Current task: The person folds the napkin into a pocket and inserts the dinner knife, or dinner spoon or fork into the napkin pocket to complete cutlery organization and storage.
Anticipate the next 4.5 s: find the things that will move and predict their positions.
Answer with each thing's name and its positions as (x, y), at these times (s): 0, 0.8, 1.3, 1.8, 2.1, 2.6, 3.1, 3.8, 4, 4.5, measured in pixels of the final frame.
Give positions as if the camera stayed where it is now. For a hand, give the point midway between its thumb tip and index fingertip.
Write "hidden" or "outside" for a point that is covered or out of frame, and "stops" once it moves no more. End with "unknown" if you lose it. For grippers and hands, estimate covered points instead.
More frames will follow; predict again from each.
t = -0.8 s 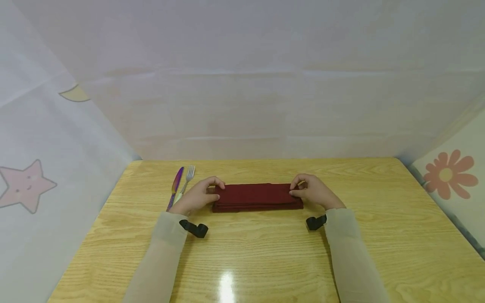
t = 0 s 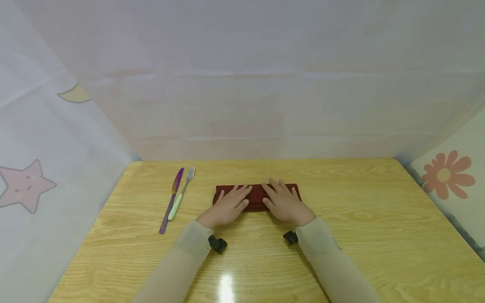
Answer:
left hand: (243, 195) (241, 205) (235, 201) (220, 204) (216, 199) (216, 187) (218, 193) (216, 205) (215, 204) (216, 199)
right hand: (258, 191) (258, 199) (263, 197) (254, 199) (245, 204) (227, 195) (226, 196) (227, 192) (225, 194) (225, 200)

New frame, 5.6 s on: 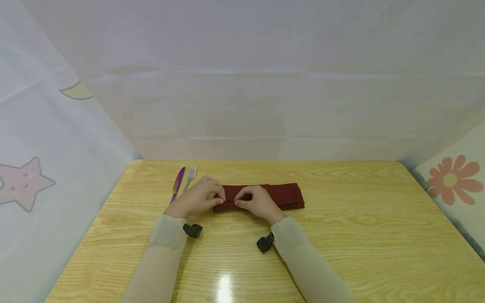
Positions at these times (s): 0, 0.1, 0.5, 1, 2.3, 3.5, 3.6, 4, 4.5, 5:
right hand: (228, 203) (229, 203) (229, 204) (225, 208) (227, 211) (227, 210) (227, 210) (227, 211) (229, 211) (250, 201)

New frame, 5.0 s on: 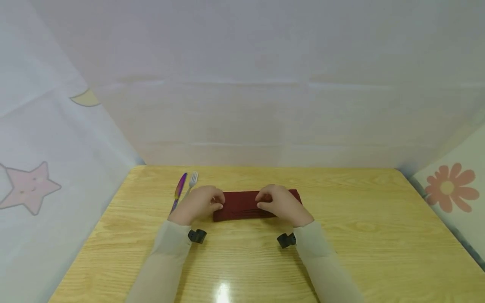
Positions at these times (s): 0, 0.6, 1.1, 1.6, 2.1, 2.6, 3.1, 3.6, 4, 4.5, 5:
left hand: (217, 208) (219, 216) (217, 211) (215, 204) (218, 195) (216, 183) (217, 192) (222, 201) (219, 204) (222, 199) (232, 209)
right hand: (250, 205) (281, 213) (281, 212) (281, 211) (283, 205) (289, 189) (288, 190) (289, 194) (292, 197) (293, 194) (275, 209)

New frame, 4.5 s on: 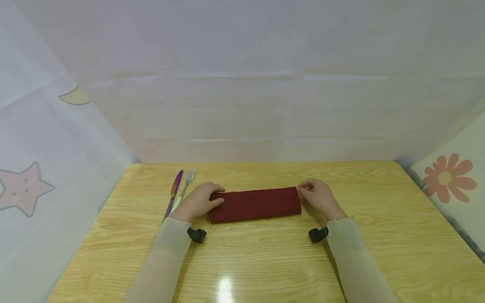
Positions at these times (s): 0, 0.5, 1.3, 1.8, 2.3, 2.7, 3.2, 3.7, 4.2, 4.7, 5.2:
left hand: (219, 196) (229, 206) (231, 211) (225, 208) (230, 214) (234, 215) (235, 211) (222, 193) (190, 180) (180, 190) (178, 193)
right hand: (291, 189) (272, 205) (273, 192) (268, 200) (264, 192) (261, 194) (256, 201) (257, 208) (257, 208) unknown

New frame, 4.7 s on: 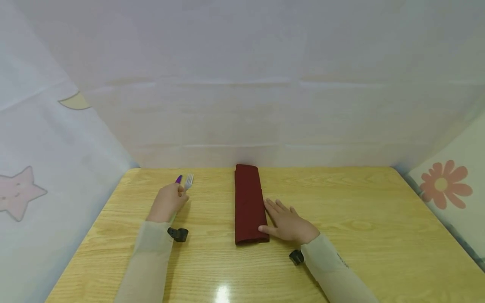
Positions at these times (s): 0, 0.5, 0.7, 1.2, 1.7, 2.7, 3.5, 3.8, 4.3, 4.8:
fork with pale green handle: (181, 198) (180, 201) (182, 202) (185, 204) (190, 205) (213, 192) (226, 176) (235, 168) (245, 169) (251, 177)
left hand: (178, 195) (176, 197) (177, 201) (177, 208) (183, 211) (209, 194) (223, 177) (233, 170) (242, 171) (248, 181)

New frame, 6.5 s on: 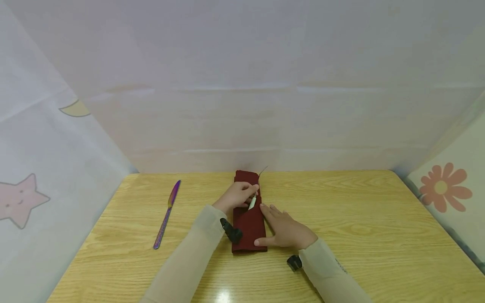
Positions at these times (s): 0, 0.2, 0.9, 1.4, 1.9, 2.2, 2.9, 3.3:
fork with pale green handle: (255, 194) (254, 193) (250, 195) (251, 196) (252, 198) (252, 199) (255, 201) (252, 204)
left hand: (251, 192) (250, 194) (248, 192) (247, 192) (249, 202) (247, 205) (248, 207) (245, 210)

